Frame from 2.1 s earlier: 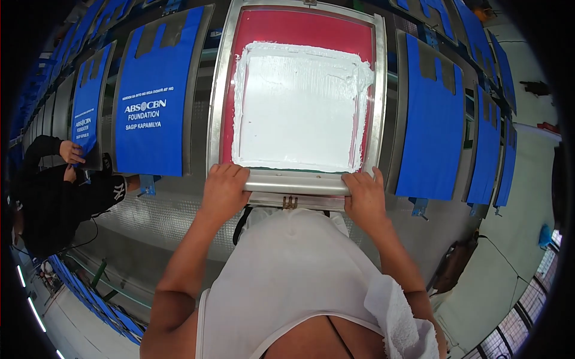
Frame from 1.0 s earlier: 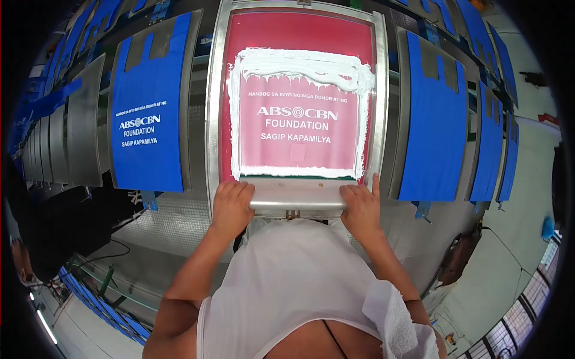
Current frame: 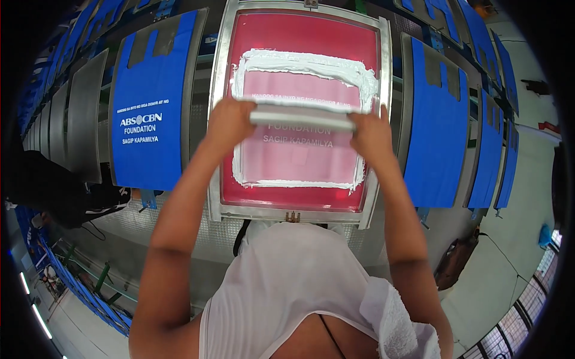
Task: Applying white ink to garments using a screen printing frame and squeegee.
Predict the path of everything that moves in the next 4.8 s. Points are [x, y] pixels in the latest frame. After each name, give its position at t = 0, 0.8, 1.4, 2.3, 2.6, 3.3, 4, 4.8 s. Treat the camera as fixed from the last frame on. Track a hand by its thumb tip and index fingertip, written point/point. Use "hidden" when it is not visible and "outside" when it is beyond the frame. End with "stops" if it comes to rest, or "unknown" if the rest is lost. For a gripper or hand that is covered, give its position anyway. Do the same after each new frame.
aluminum screen printing frame with red mesh: [300, 109] [293, 113] [290, 117] [304, 117] [372, 123] [430, 144] [429, 145] [429, 137]
metal-handled squeegee: [301, 117] [289, 44] [273, 140] [296, 157] [368, 168] [429, 167] [426, 169] [434, 129]
left hand: [252, 121]/[252, 114] [289, 230]/[287, 232] [296, 226]/[293, 235] [194, 153]/[194, 145] [258, 162]/[250, 150] [365, 160]/[354, 150] [365, 163]/[352, 152] [406, 129]/[412, 119]
right hand: [360, 135]/[351, 120] [350, 55]/[339, 39] [334, 153]/[319, 133] [351, 166]/[353, 153] [417, 182]/[419, 170] [459, 179]/[460, 171] [455, 182]/[455, 173] [455, 141]/[453, 132]

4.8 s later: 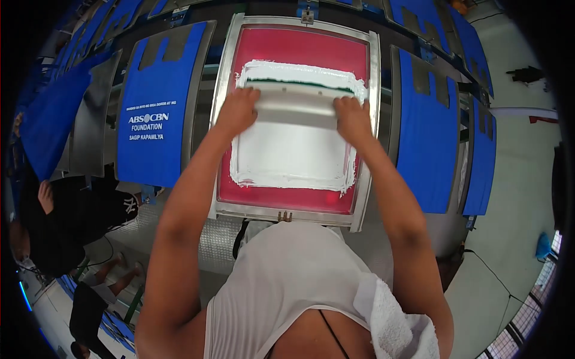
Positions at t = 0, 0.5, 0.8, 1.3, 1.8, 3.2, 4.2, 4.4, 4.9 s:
aluminum screen printing frame with red mesh: [296, 115] [296, 115] [296, 115] [296, 115] [296, 115] [294, 122] [297, 122] [336, 127] [415, 151]
metal-handled squeegee: [296, 103] [294, 191] [295, 157] [292, 178] [295, 151] [281, 110] [296, 159] [338, 173] [421, 181]
left hand: [252, 108]/[256, 96] [248, 199]/[250, 186] [249, 163]/[252, 150] [244, 176]/[245, 163] [248, 157]/[252, 144] [289, 230]/[288, 240] [201, 156]/[197, 150] [233, 165]/[228, 157] [364, 176]/[353, 165]
right hand: [345, 115]/[339, 104] [346, 208]/[339, 193] [347, 171]/[339, 156] [351, 184]/[339, 169] [346, 170]/[338, 154] [333, 123]/[318, 104] [345, 170]/[346, 160] [391, 184]/[391, 172] [453, 193]/[453, 184]

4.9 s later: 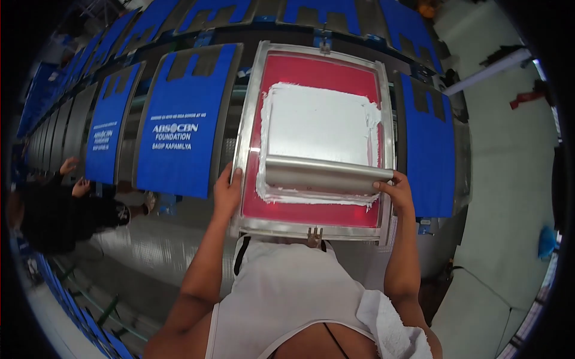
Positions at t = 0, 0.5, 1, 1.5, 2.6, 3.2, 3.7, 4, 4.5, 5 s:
metal-handled squeegee: [327, 175] [324, 167] [326, 170] [328, 194] [324, 207] [327, 104] [325, 142] [326, 131] [327, 120] [325, 80]
left hand: [240, 168]/[236, 161] [241, 160]/[236, 156] [243, 161]/[238, 156] [274, 183]/[266, 165] [279, 214]/[282, 200] [293, 111]/[286, 103] [282, 146]/[285, 135] [285, 137]/[280, 125] [292, 123]/[289, 112] [294, 139]/[282, 125]
right hand: [377, 186]/[379, 176] [375, 178]/[376, 168] [375, 182]/[376, 172] [381, 206]/[378, 193] [371, 218]/[364, 204] [373, 122]/[365, 115] [371, 156]/[363, 144] [375, 148]/[365, 136] [373, 136]/[365, 127] [376, 92]/[367, 83]

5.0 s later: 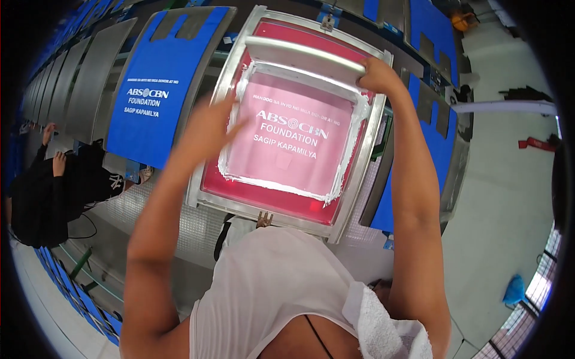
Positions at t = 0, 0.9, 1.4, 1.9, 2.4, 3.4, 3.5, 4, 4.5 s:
aluminum screen printing frame with red mesh: [295, 124] [289, 116] [284, 119] [285, 123] [393, 163] [392, 165] [393, 165] [395, 162] [404, 165]
metal-handled squeegee: [305, 58] [255, 170] [270, 178] [280, 162] [396, 201] [397, 193] [398, 193] [395, 195] [408, 195]
left hand: [246, 125]/[236, 109] [266, 229]/[261, 240] [256, 219]/[252, 224] [187, 143]/[184, 135] [337, 182]/[327, 170] [343, 178]/[331, 167] [343, 180]/[331, 168] [341, 181]/[329, 168] [381, 188]/[385, 182]
right hand: [363, 82]/[355, 70] [305, 187]/[294, 169] [325, 199]/[329, 185] [332, 180]/[335, 168] [428, 218]/[429, 209] [428, 209]/[428, 200] [427, 209]/[428, 200] [425, 213]/[426, 204] [428, 209]/[428, 200]

